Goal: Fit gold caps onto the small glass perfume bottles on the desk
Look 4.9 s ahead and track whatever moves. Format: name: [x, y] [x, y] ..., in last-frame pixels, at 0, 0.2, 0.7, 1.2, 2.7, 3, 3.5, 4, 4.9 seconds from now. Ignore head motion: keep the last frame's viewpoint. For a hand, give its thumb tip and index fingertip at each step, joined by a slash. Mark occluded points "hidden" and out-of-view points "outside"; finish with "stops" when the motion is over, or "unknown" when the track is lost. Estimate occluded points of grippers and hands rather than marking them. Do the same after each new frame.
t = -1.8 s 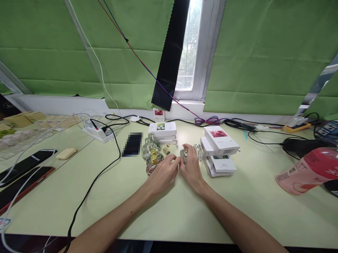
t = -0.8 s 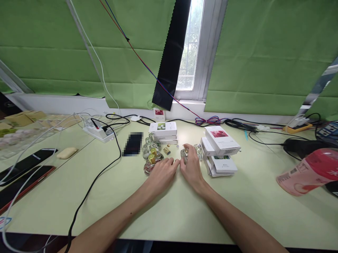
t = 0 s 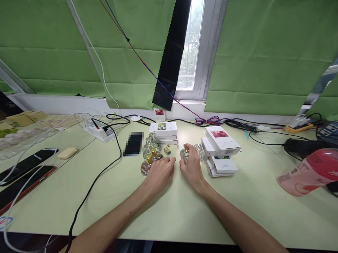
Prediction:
small clear glass perfume bottle: [184, 155] [184, 155] [184, 155] [184, 156] [182, 156] [179, 158] [175, 160] [175, 161] [175, 163]
left hand: [169, 165]/[171, 169] [169, 165]/[171, 169] [171, 166]/[174, 169] [171, 163]/[172, 168] [180, 169]/[181, 150] [177, 168]/[177, 148] [177, 167]/[175, 148] stops
right hand: [185, 158]/[183, 145] [185, 158]/[182, 146] [184, 158]/[182, 146] [184, 158]/[182, 146] [180, 157]/[181, 146] [175, 160]/[179, 148] [176, 156]/[178, 149] [185, 150]/[180, 148] [185, 157]/[174, 148]

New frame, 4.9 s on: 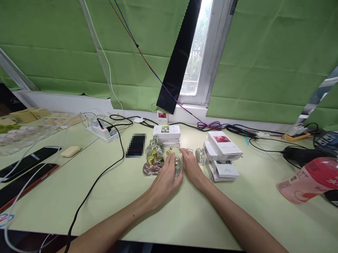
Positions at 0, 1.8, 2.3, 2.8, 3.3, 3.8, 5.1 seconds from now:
small gold spray cap: hidden hidden hidden [178, 147] [184, 149] [182, 149] [177, 152]

